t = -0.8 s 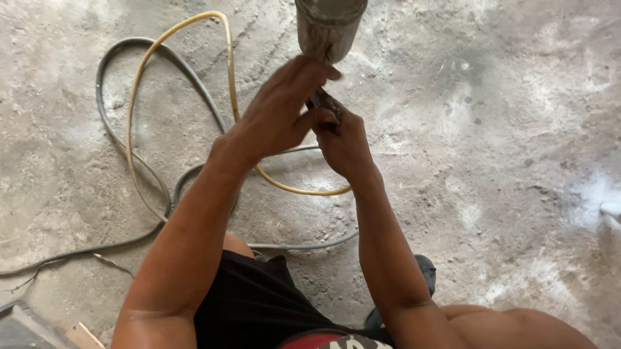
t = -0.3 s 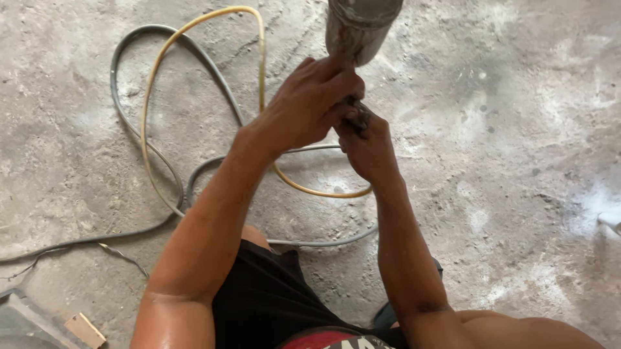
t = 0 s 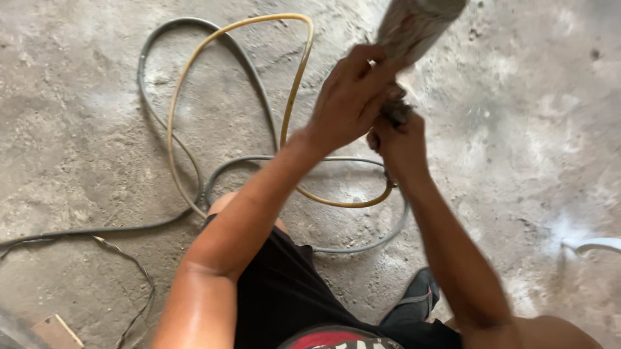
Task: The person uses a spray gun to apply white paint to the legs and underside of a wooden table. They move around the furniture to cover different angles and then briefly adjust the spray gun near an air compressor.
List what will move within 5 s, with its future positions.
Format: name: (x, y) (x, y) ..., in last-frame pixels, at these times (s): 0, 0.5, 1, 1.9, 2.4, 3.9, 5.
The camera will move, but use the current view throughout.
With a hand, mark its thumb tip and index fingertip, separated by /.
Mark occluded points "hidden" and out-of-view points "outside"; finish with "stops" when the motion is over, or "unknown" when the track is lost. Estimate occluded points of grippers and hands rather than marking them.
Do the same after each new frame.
metal spray gun with paint cup: (400, 68) outside outside outside outside outside outside
yellow air hose: (294, 92) (264, 116) (152, 78) outside outside outside outside
left hand: (386, 89)/(393, 74) (287, 151)/(294, 145) (98, 54)/(91, 60) outside outside outside outside
right hand: (376, 113)/(374, 117) outside outside outside outside outside outside

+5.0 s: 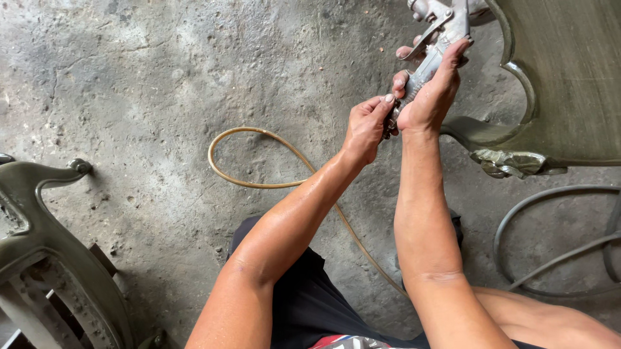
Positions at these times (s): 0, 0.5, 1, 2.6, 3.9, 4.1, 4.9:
metal spray gun with paint cup: (443, 41) (460, 35) (455, 8) hidden (415, 30) (427, 27) (407, 34)
yellow air hose: (257, 185) (260, 186) (269, 163) (266, 148) (248, 142) (249, 143) (242, 157)
left hand: (393, 95)/(400, 104) (400, 115)/(397, 115) (321, 138)/(323, 136) (313, 123)/(315, 123) (290, 135)/(292, 135) (293, 129)/(296, 130) (285, 139)/(290, 137)
right hand: (472, 43)/(426, 40) (492, 26)/(443, 23) outside unknown

